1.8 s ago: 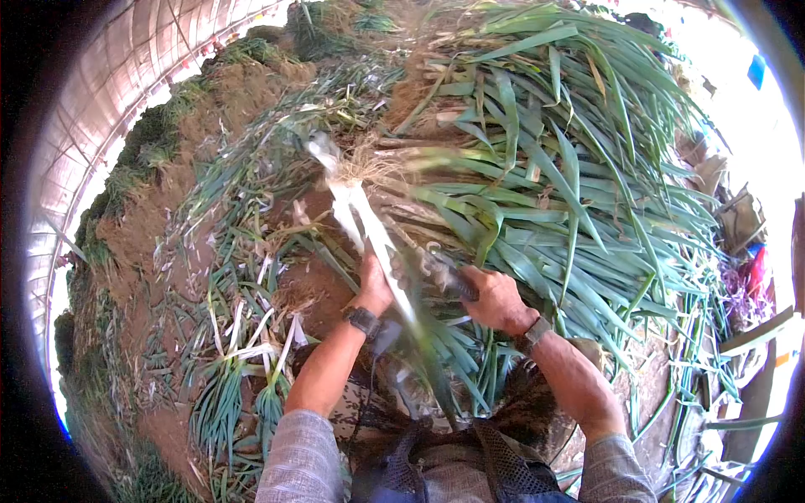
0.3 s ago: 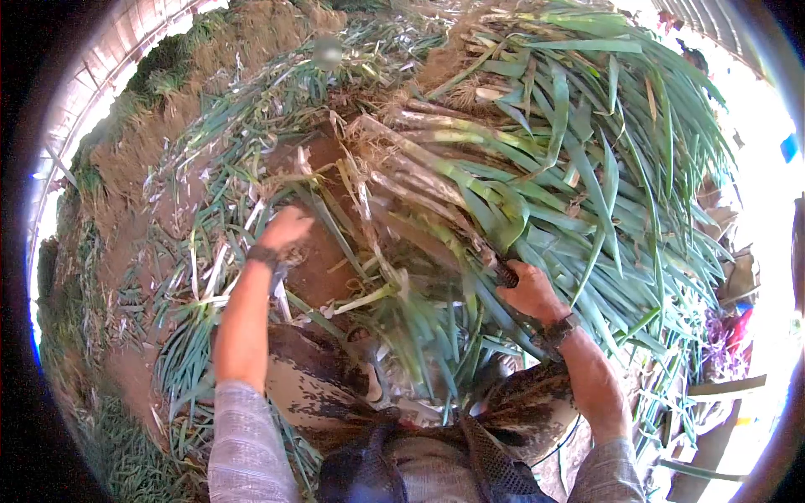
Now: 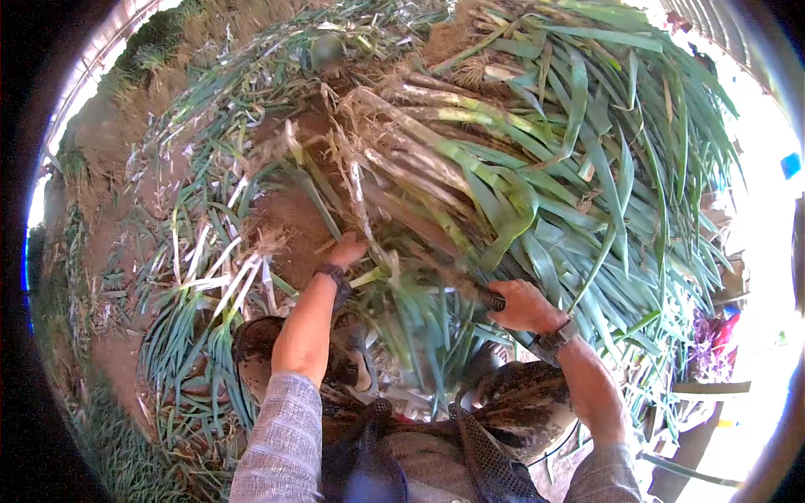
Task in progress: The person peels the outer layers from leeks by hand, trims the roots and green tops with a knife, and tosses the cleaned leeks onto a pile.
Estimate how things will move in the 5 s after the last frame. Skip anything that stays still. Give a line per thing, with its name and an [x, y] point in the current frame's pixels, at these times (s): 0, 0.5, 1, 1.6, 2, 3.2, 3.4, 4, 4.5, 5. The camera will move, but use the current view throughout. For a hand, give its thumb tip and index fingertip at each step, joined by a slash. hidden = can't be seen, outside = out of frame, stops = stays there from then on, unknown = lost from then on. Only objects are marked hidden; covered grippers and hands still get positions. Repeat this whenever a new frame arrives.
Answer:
black-handled metal tool: [468, 289] [456, 290] [450, 306] [468, 323] [467, 316] [467, 291] [459, 281] [465, 266] [468, 291] [473, 288]
thin leek: [377, 251] [379, 252] [375, 252] [414, 267] [413, 267] [422, 259] [419, 257] [437, 296] stops
left hand: [365, 241]/[353, 226] [383, 241]/[377, 236] [377, 216]/[380, 218] [398, 228]/[411, 234] [397, 231]/[403, 229] [410, 229]/[401, 229] [410, 234]/[400, 236] [443, 287]/[443, 290] [437, 290]/[437, 298] [444, 298]/[442, 303]
right hand: [494, 310]/[488, 287] [481, 308]/[474, 288] [481, 325]/[481, 307] [503, 350]/[499, 331] [501, 340]/[497, 319] [494, 315]/[492, 300] [488, 305]/[486, 290] [484, 294]/[483, 272] [497, 316]/[493, 295] [501, 312]/[498, 293]

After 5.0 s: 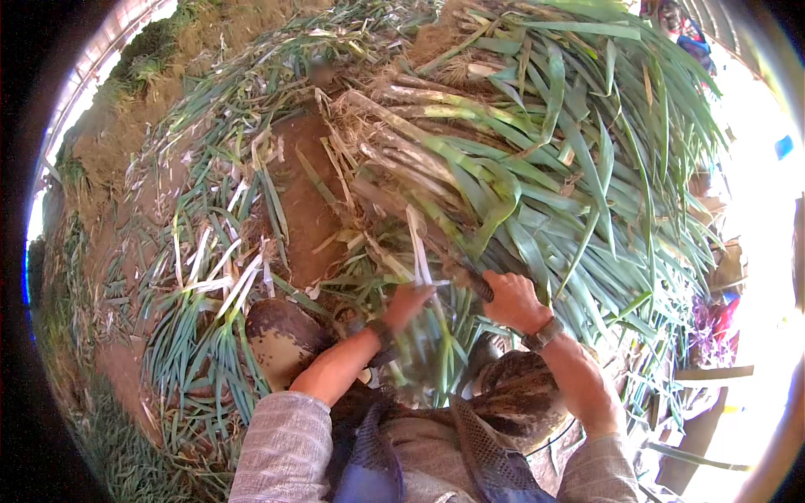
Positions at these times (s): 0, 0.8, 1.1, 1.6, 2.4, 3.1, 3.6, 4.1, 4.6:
black-handled metal tool: [463, 274] [453, 282] [451, 282] [458, 285] [453, 293] [436, 271] [449, 251] [478, 254] [468, 270]
thin leek: [426, 285] [405, 286] [298, 209] hidden hidden hidden hidden hidden hidden
leek with bushy roots: hidden hidden [404, 275] [404, 275] [405, 283] [349, 220] [371, 158] [432, 204] [393, 206]
left hand: [436, 286]/[435, 291] [416, 287]/[412, 292] [278, 169]/[284, 178] [279, 182]/[276, 185] [393, 258]/[385, 259] [332, 171]/[342, 172] [335, 51]/[353, 56] [370, 110]/[395, 117] [346, 132]/[359, 132]
right hand: [491, 296]/[488, 279] [484, 302]/[478, 283] [480, 302]/[474, 282] [484, 303]/[481, 283] [478, 305]/[475, 289] [461, 288]/[460, 269] [474, 276]/[477, 246] [501, 283]/[506, 262] [493, 290]/[493, 272]

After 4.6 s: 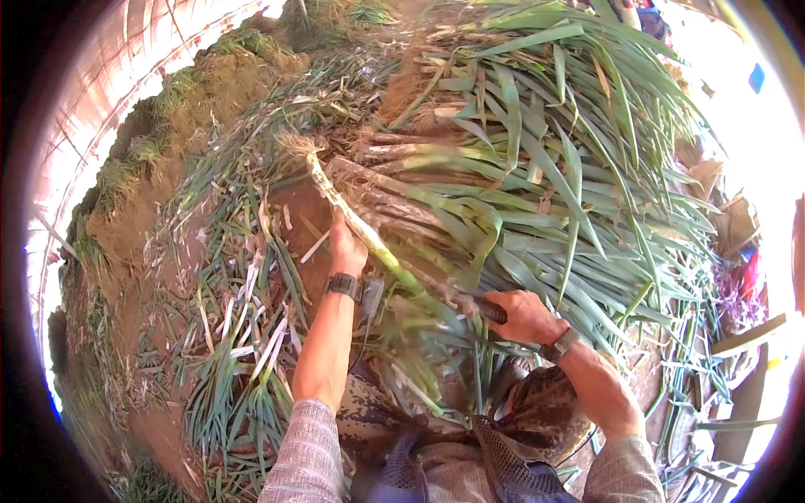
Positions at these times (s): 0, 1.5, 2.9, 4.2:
black-handled metal tool: [464, 302] [469, 303] [468, 261] [451, 265]
leek with bushy roots: [386, 258] [406, 255] [436, 267] [396, 292]
left hand: [335, 199]/[348, 197] [367, 188]/[377, 186] [418, 215]/[423, 217] [368, 224]/[393, 254]
right hand: [491, 315]/[488, 299] [501, 319]/[495, 300] [488, 286]/[491, 265] [467, 283]/[472, 257]

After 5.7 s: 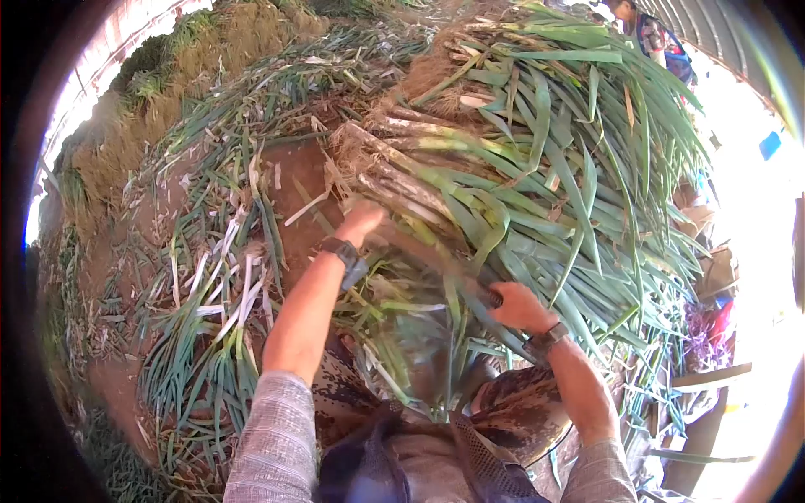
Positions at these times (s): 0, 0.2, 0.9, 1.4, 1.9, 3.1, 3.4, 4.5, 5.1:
black-handled metal tool: [470, 287] [466, 286] [468, 276] [439, 263] [414, 237] [460, 257] [481, 287] [467, 283] [470, 288]
thick leek with green leaves: [421, 231] [425, 235] [412, 238] [410, 242] [407, 237] [412, 225] [402, 227] stops
left hand: [386, 207]/[388, 207] [395, 218]/[399, 215] [390, 210]/[399, 214] [388, 214]/[400, 214] [396, 220]/[400, 218] [383, 187]/[392, 193] [369, 178]/[370, 187] [375, 178]/[369, 187] [374, 180]/[375, 183]
right hand: [492, 306]/[493, 286] [487, 308]/[485, 289] [488, 297]/[485, 275] [458, 277]/[455, 255] [436, 257]/[434, 234] [484, 284]/[481, 256] [506, 305]/[502, 286] [497, 305]/[490, 280] [494, 307]/[489, 285]

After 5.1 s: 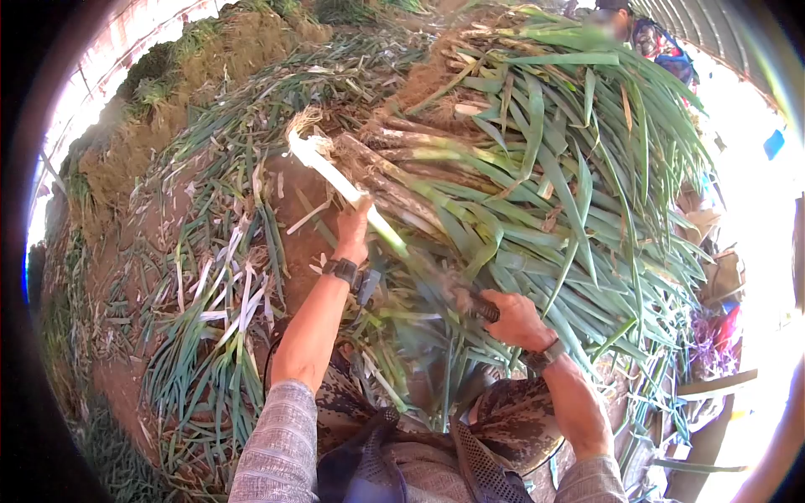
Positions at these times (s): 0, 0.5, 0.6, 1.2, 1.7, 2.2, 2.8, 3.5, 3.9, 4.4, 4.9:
black-handled metal tool: [462, 299] [442, 275] [435, 275] [412, 262] [410, 259] [405, 259] [374, 262] [391, 262] [381, 253] [373, 234] [373, 258]
thick leek with green leaves: [390, 236] [388, 236] [382, 238] [373, 241] [365, 251] [372, 269] [360, 281] [359, 271] [355, 273] [357, 283] [335, 276]
left hand: [367, 191]/[370, 193] [348, 194]/[371, 190] [356, 199]/[371, 195] [333, 208]/[364, 198] [311, 202]/[333, 199] [320, 207]/[355, 212] [291, 205]/[337, 216] [301, 198]/[327, 182] [314, 192]/[336, 190] [319, 198]/[331, 194] [272, 193]/[303, 194]
right hand: [486, 318]/[481, 296] [467, 299]/[466, 273] [459, 296]/[459, 269] [429, 283]/[428, 254] [432, 280]/[432, 249] [426, 279]/[427, 249] [395, 277]/[401, 248] [411, 286]/[409, 252] [397, 278]/[406, 242] [390, 261]/[390, 228] [396, 282]/[398, 259]

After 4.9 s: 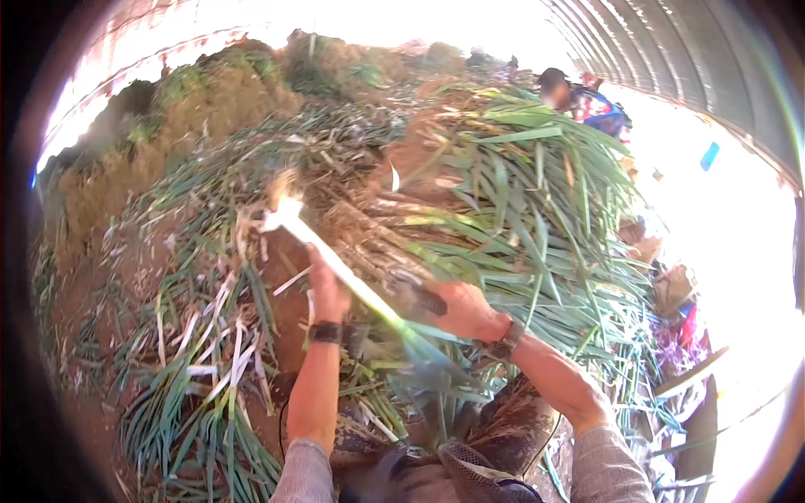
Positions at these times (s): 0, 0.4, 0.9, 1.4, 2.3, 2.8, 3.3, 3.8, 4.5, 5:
black-handled metal tool: [406, 290] [424, 318] [460, 314] [465, 302] [452, 287] [492, 305] [495, 317] [462, 335] [458, 335] [473, 335]
thick leek with green leaves: [377, 306] [394, 335] [162, 275] [224, 380] stops
long leek with green leaves: hidden hidden hidden [436, 291] [431, 288] [432, 288] [408, 296] [333, 285] [396, 310] [402, 300]
left hand: [309, 241]/[331, 246] [375, 292]/[371, 294] [106, 209]/[109, 215] [245, 292]/[245, 299] [405, 288]/[405, 286] [410, 270]/[410, 275] [378, 273]/[381, 279] [272, 239]/[289, 239] [384, 256]/[379, 263] [377, 251]/[379, 258]
right hand: [427, 306]/[424, 290] [448, 331]/[438, 315] [475, 334]/[474, 318] [484, 318]/[483, 308] [475, 292]/[472, 286] [516, 314]/[514, 306] [515, 329]/[514, 318] [485, 345]/[479, 328] [482, 347]/[479, 332] [491, 347]/[489, 333]

